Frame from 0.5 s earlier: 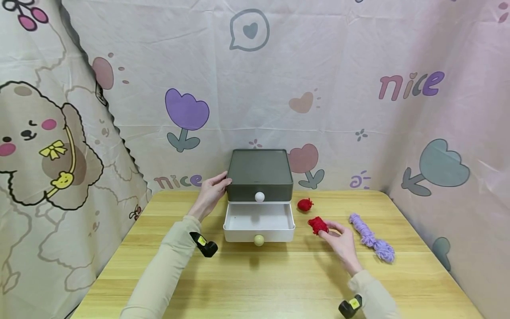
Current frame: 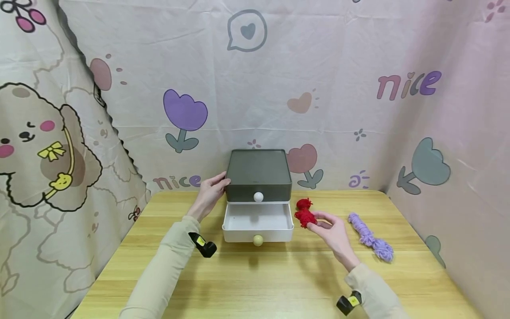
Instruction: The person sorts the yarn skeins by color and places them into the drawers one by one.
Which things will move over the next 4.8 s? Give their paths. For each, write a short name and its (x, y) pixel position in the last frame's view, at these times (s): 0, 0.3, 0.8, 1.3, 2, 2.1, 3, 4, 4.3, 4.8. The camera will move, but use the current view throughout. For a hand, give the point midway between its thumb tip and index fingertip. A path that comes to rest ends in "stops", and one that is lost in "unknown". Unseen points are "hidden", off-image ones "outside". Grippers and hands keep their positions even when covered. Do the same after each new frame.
red yarn bundle: (306, 218) (293, 214) (271, 213) (257, 214) (244, 225) stops
right hand: (305, 221) (291, 218) (268, 217) (254, 218) (254, 215) (254, 215) (297, 198) (306, 205) (302, 207) (300, 205)

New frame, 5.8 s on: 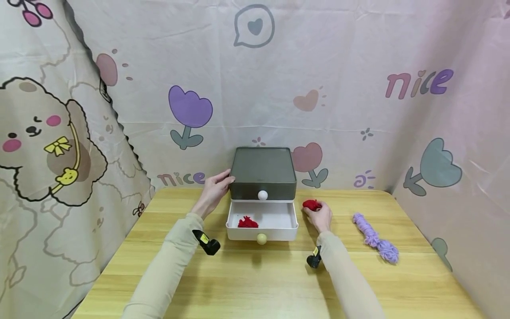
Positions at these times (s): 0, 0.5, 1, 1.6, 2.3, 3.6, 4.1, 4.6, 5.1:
red yarn bundle: (312, 206) (315, 209) (314, 208) (309, 205) (292, 207) (281, 224) stops
right hand: (307, 207) (310, 210) (308, 209) (303, 207) (285, 210) (280, 209) (286, 210) (282, 222) (272, 236)

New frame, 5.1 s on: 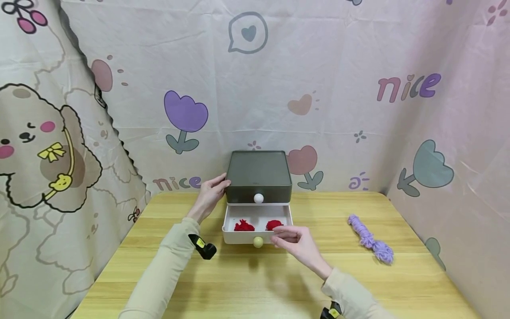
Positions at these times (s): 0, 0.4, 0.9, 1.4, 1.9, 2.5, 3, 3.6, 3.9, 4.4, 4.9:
white drawer with yellow knob: (258, 228) (258, 228) (258, 228) (258, 228) (259, 228) (259, 228) (259, 227) (259, 224) (259, 221) (258, 218) (258, 215)
right hand: (268, 238) (262, 243) (257, 247) (254, 247) (252, 245) (252, 246) (252, 246) (253, 239) (252, 234) (253, 229) (252, 223)

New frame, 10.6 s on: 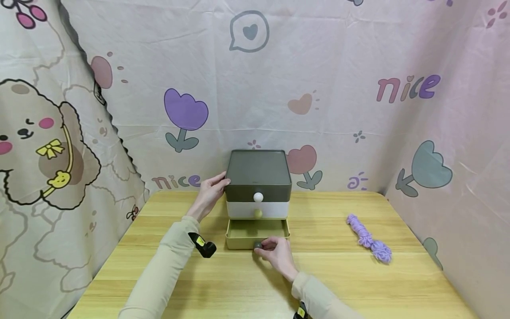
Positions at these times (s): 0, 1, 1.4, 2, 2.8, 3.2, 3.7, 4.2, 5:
long purple yarn skein: (359, 230) (359, 230) (359, 230) (359, 230) (359, 230) (360, 229) (350, 232) stops
right hand: (252, 252) (253, 254) (260, 252) (295, 237) (348, 227) (352, 229) (352, 235) (347, 233) (347, 232)

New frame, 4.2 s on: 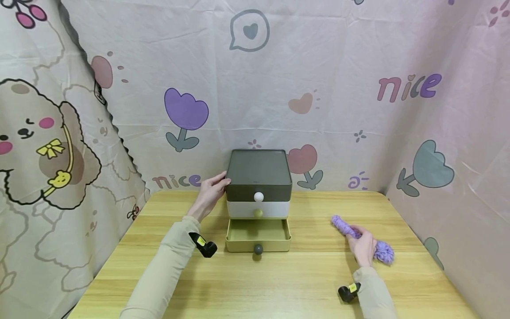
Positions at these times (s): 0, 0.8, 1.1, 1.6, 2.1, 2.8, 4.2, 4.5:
long purple yarn skein: (350, 231) (349, 230) (348, 228) (338, 223) (320, 222) (289, 227) (258, 230) (256, 232)
right hand: (348, 233) (347, 231) (344, 229) (337, 226) (322, 226) (292, 230) (258, 232) (255, 232)

